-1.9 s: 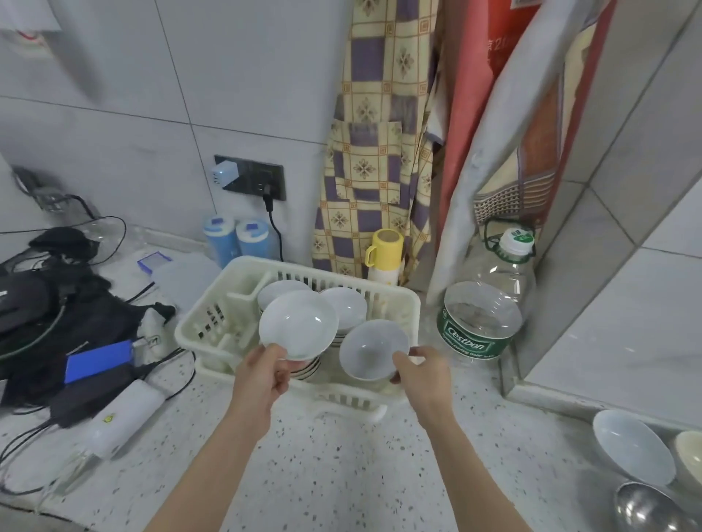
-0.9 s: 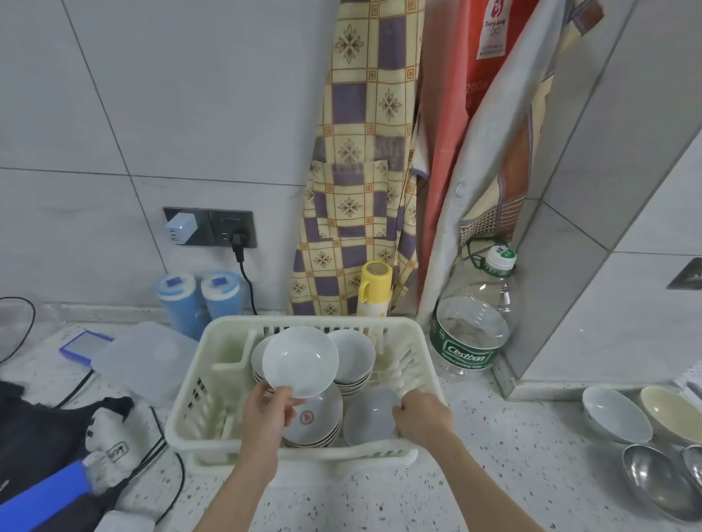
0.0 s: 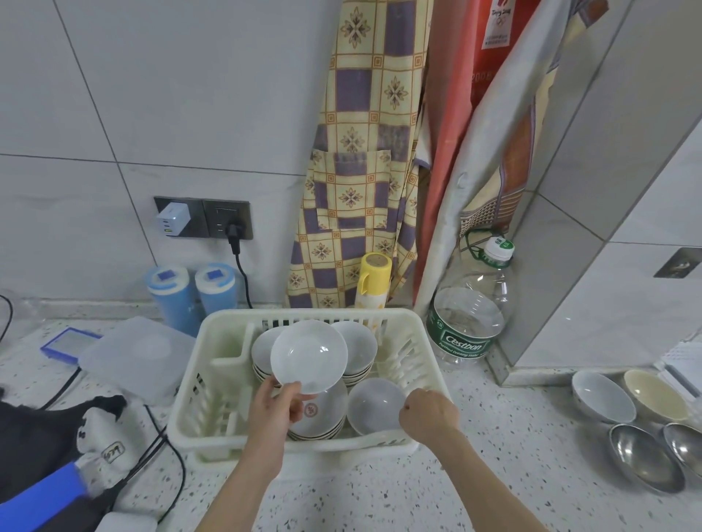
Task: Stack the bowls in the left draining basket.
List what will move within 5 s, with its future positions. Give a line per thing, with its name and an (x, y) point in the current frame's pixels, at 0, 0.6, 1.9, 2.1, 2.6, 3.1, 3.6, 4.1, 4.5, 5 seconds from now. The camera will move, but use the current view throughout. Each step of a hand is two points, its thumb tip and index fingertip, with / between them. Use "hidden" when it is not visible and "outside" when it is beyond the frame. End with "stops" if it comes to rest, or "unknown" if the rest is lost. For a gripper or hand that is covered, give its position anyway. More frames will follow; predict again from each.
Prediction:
white ceramic bowl: (309, 356) (313, 360) (380, 389) (380, 389) (381, 398) (376, 401) (374, 401) (375, 401) (376, 402) (366, 400)
left hand: (298, 385)/(298, 375) (301, 388)/(300, 376) (364, 389)/(356, 384) (370, 402)/(361, 391) (374, 409)/(376, 427) (383, 424)/(378, 433) (380, 435)/(377, 417) (383, 436)/(381, 415) (386, 435)/(380, 402) (382, 430)/(385, 418)
right hand: (415, 405)/(412, 412) (417, 413)/(410, 412) (422, 396)/(437, 410) (421, 393)/(434, 413) (417, 393)/(423, 411) (417, 404)/(422, 405) (409, 400)/(414, 381) (402, 406)/(413, 385) (404, 395)/(411, 388) (408, 388)/(411, 390)

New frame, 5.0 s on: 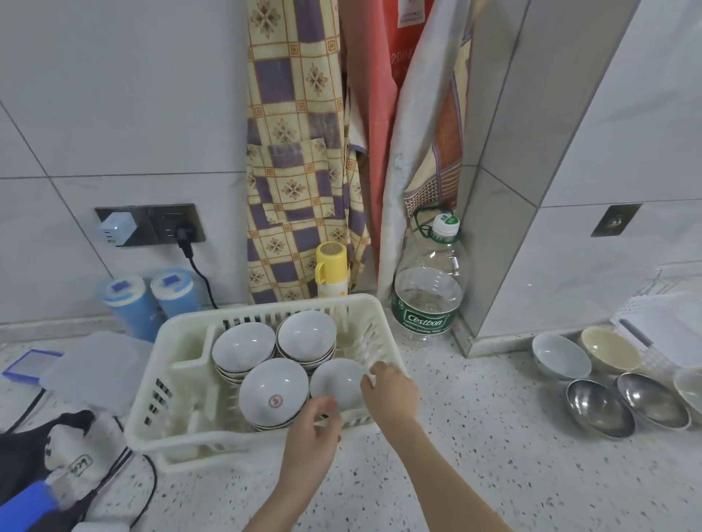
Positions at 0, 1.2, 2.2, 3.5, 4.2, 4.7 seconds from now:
bluish-white ceramic bowl: (562, 356) (562, 356) (533, 357) (274, 379) (305, 354) (343, 365)
greyish-white ceramic bowl: (691, 389) (691, 389) outside (362, 374) (345, 384) (344, 400)
left hand: (337, 412)/(340, 400) (551, 362)/(548, 371) (528, 377)/(535, 378) (261, 417)/(273, 421) (285, 379)/(294, 389) (317, 366)/(327, 394)
right hand: (367, 369)/(372, 370) outside/(696, 432) outside (389, 370)/(382, 375) (375, 373)/(370, 368) (373, 362)/(368, 367)

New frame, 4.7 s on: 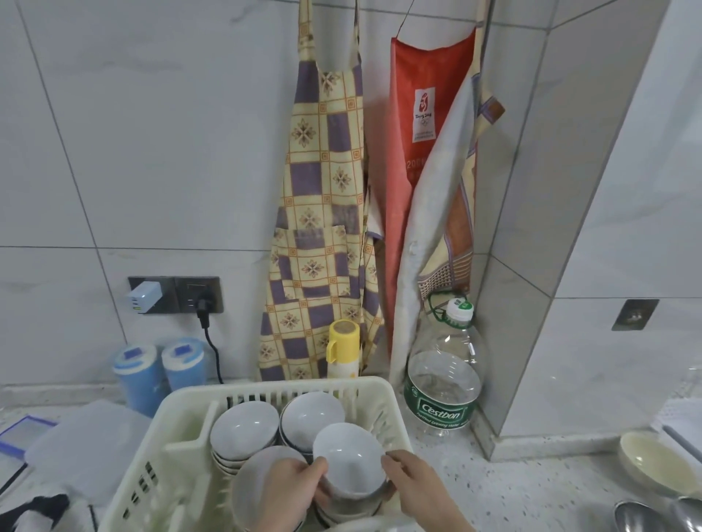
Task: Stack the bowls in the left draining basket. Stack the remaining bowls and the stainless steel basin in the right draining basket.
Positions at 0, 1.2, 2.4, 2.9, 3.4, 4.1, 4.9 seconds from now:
bluish-white ceramic bowl: (350, 460) (354, 476) (300, 459) (300, 459) hidden hidden hidden
left hand: (321, 459)/(330, 497) (323, 478)/(322, 453) outside outside outside outside outside
right hand: (384, 459)/(378, 465) (387, 481)/(378, 472) outside outside outside outside outside

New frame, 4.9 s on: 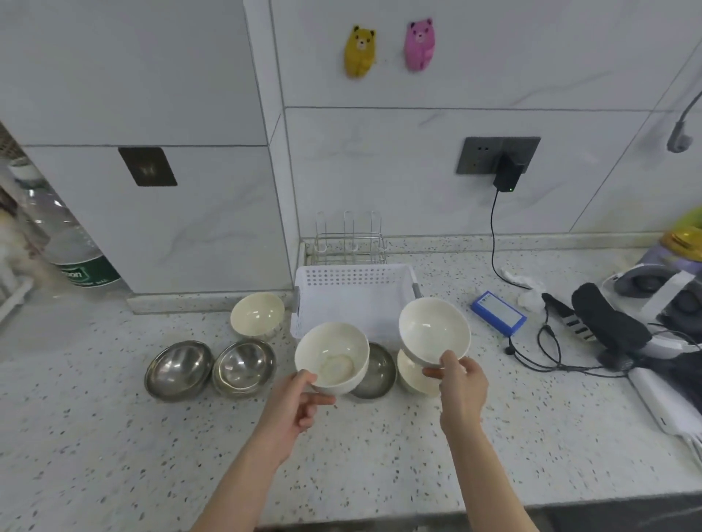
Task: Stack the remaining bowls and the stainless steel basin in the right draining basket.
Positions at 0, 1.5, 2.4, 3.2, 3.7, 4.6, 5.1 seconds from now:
ivory ceramic bowl: (332, 356) (328, 294) (327, 297) (311, 289) (322, 307) stops
ivory ceramic bowl: (434, 331) (380, 289) (376, 292) (343, 279) (330, 284) (324, 283) (323, 282)
left hand: (316, 380)/(319, 376) (314, 296)/(311, 298) (328, 317)/(300, 281) (302, 290)/(307, 290) (299, 281)/(297, 278) (302, 290)/(295, 276) (302, 289)/(296, 277)
right hand: (446, 355)/(447, 351) (388, 307)/(381, 310) (385, 310)/(377, 314) (361, 292)/(351, 297) (348, 295)/(341, 302) (342, 298)/(336, 304) (342, 295)/(333, 299)

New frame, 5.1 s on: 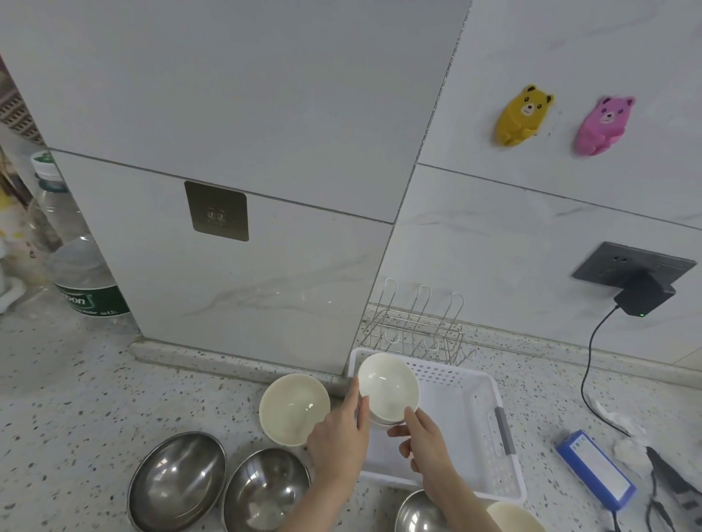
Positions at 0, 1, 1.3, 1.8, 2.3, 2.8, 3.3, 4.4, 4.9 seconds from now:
cream-yellow bowl: (294, 409) (294, 405) (298, 405) (294, 382) (335, 416) (431, 428) (472, 428) (434, 410) (458, 432)
cream-yellow bowl: (514, 519) (514, 519) (514, 519) outside outside (573, 519) (543, 440) (474, 394) (455, 398)
left hand: (362, 394)/(353, 368) (263, 412)/(258, 413) (262, 422)/(263, 422) (265, 415)/(272, 408) (304, 443)/(315, 447) (402, 449)/(411, 452) (440, 441)/(446, 445) (427, 422)/(430, 430) (427, 404)/(438, 425)
right hand: (408, 408)/(394, 409) (482, 512)/(468, 499) outside outside outside outside (591, 484)/(583, 469) (508, 417)/(499, 408) (490, 411)/(485, 394)

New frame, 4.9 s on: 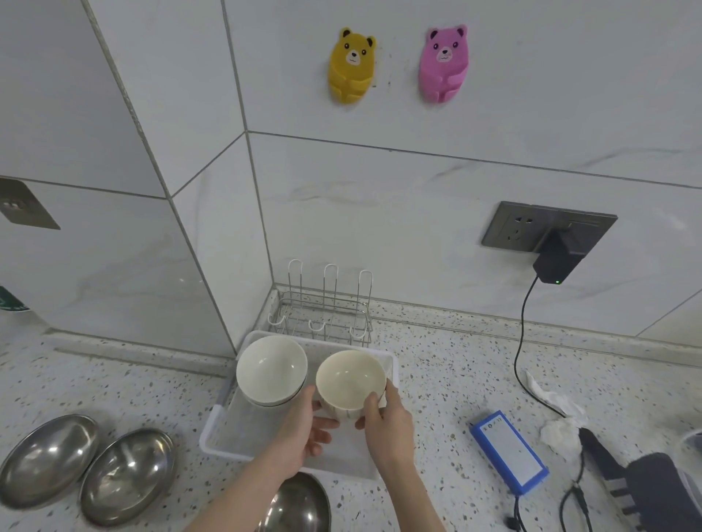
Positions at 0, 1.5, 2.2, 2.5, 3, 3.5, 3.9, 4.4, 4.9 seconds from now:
stainless steel bowl: (127, 476) (127, 476) (127, 476) (124, 478) (129, 484) (158, 473) (207, 459) (233, 441) (253, 438)
stainless steel bowl: (296, 506) (296, 506) (296, 506) (293, 511) (296, 528) (307, 518) (341, 480) (341, 440) (345, 433)
left hand: (316, 385)/(332, 407) (251, 444)/(259, 434) (132, 516)/outside (115, 507)/(129, 516) (119, 529)/(122, 513) (141, 520)/(148, 507) (175, 490)/(187, 487) (196, 452)/(203, 459) (217, 420)/(214, 430)
right hand: (372, 392)/(378, 375) (356, 428)/(377, 394) outside/(332, 528) outside/(335, 520) outside outside/(335, 529) (380, 513)/(373, 472) (382, 437)/(376, 450) (383, 429)/(374, 437)

